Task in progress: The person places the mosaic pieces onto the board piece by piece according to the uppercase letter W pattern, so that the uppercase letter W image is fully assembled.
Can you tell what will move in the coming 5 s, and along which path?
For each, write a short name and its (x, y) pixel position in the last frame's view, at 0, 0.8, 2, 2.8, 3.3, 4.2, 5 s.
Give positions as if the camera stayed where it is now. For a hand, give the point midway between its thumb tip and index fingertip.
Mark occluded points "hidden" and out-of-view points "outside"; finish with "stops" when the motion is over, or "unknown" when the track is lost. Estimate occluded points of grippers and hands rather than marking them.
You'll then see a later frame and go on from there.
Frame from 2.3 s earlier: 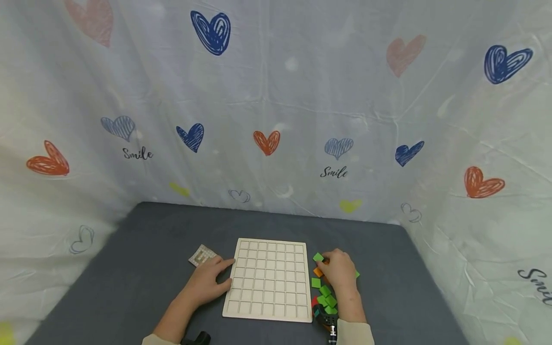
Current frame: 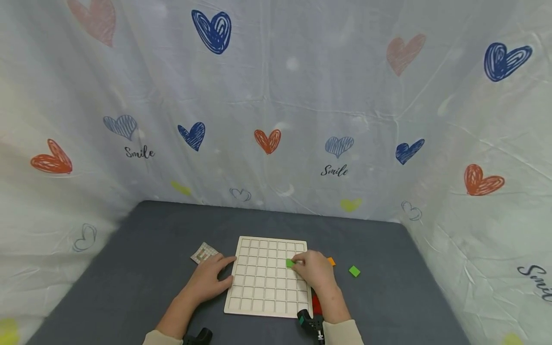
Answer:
orange square tile: (331, 262) hidden (328, 258) (300, 264) (292, 276) stops
right hand: (290, 264) (297, 255) (330, 259) (299, 267) (292, 278) (300, 262) (352, 271)

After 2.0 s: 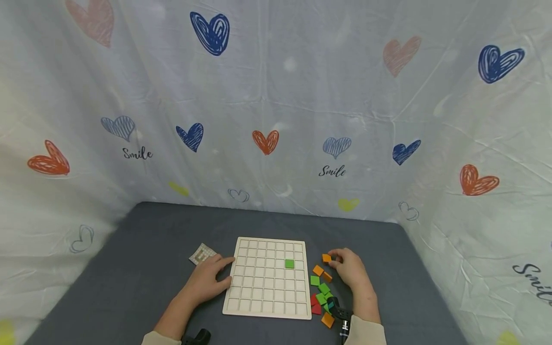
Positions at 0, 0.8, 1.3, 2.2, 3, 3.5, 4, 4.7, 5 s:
orange square tile: (326, 258) (298, 265) (291, 276) stops
green square tile: (353, 272) (353, 272) (353, 272) (353, 272) (353, 270) (347, 264) (333, 259) (298, 277) (290, 288)
right hand: (328, 259) (297, 267) (291, 278) (298, 262) (350, 271) (344, 267) (330, 262) (294, 281) (287, 291)

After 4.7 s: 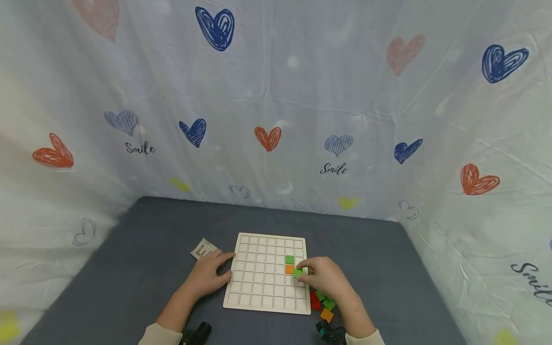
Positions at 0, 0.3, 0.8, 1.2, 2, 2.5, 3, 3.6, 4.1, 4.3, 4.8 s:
green square tile: (298, 273) (290, 284) (288, 283) (288, 280) stops
red quarter-circle tile: (313, 295) (313, 295) (313, 295) (313, 295) (313, 295) (313, 295) (313, 295) (316, 291) (321, 285) stops
right hand: (294, 276) (287, 287) (287, 287) (288, 285) (287, 282) (288, 282) (308, 275) (315, 289) (319, 287) (319, 290) (316, 286)

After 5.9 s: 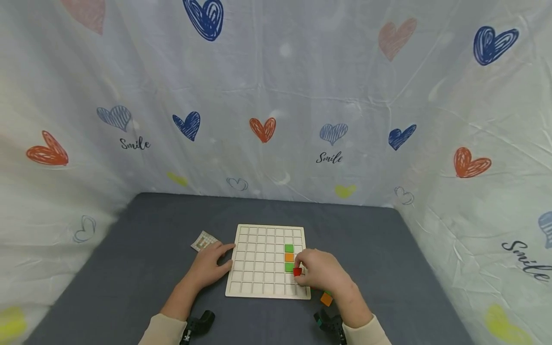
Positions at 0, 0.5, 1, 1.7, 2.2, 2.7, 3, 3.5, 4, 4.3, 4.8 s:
red quarter-circle tile: (298, 271) (290, 280) stops
green square tile: (313, 261) (313, 261) (313, 261) (313, 261) (313, 261) (309, 254) (293, 262) (277, 278) stops
right hand: (296, 276) (288, 285) (287, 284) (318, 256) (312, 263) (309, 259) (293, 264) (278, 280) (285, 283) (282, 281) (280, 278)

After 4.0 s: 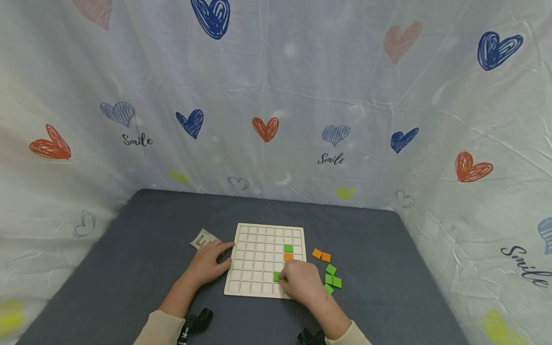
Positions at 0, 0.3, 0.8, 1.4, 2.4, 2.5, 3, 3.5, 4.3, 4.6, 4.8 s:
orange square tile: (317, 253) (317, 253) (317, 253) (317, 254) (304, 251) (299, 253) (269, 275) stops
right hand: (284, 282) (282, 280) (279, 278) (311, 256) (303, 255) (298, 256) (271, 278) (269, 282) (285, 266) (316, 260) (327, 267)

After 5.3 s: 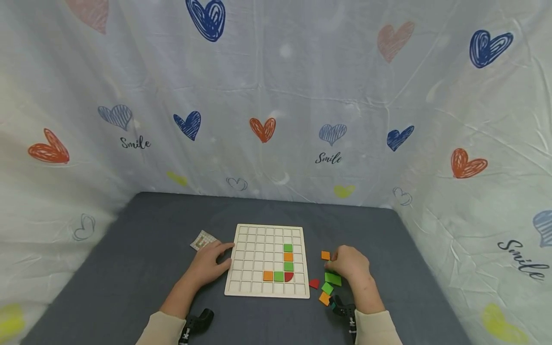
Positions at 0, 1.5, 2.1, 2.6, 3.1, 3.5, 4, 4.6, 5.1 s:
green square tile: (329, 267) (270, 268) stops
orange square tile: (325, 255) (325, 255) (325, 255) (325, 255) (325, 255) (326, 255) (321, 247) (288, 245) (270, 260)
right hand: (330, 268) (267, 270) (265, 269) (280, 253) (322, 246) (326, 257) (322, 251) (289, 249) (271, 262)

